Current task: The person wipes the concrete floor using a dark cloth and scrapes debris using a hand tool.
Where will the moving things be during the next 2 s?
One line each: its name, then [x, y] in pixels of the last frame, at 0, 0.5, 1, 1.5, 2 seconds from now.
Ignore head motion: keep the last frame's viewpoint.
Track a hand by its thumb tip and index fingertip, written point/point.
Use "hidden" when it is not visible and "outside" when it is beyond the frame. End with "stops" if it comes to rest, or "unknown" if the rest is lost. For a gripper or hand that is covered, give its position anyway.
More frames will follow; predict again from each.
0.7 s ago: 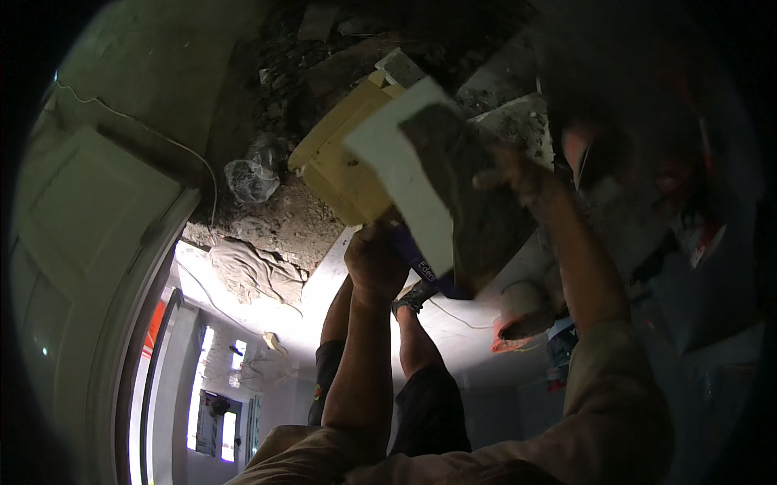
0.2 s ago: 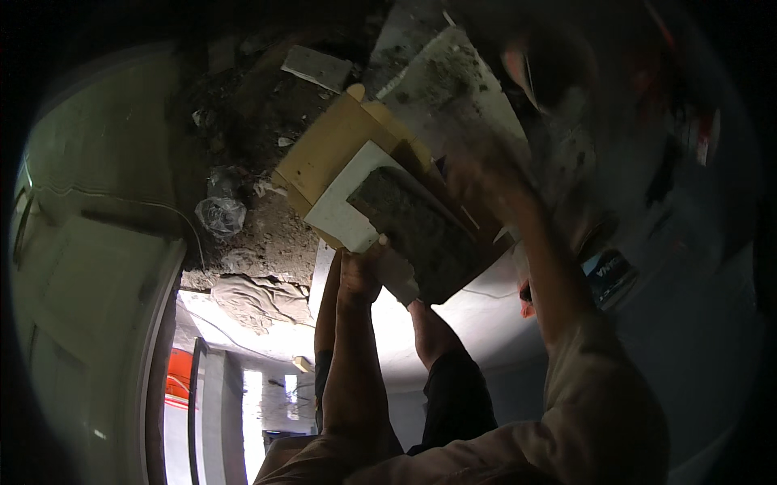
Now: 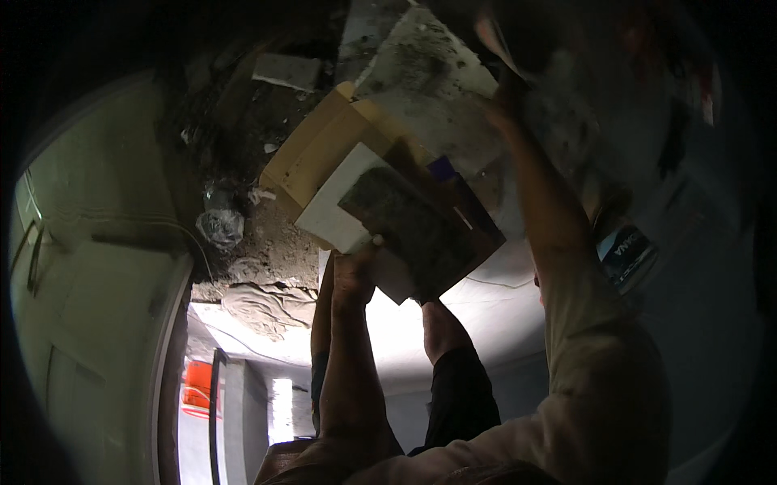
bundle of flattened cardboard pieces: [379, 204] [386, 203] [369, 183] [398, 178] [406, 161]
large dirty white and brown cardboard sheet: [433, 82] [446, 118] [441, 118] [445, 121] [444, 111]
left hand: [374, 241]/[374, 227] [366, 226]/[370, 219] [374, 203]/[348, 194] [386, 204]/[376, 195] [397, 192]/[379, 185]
right hand: [472, 81]/[495, 68] [456, 187]/[452, 173] [484, 167]/[486, 158] [484, 158]/[481, 157] [548, 117]/[556, 120]

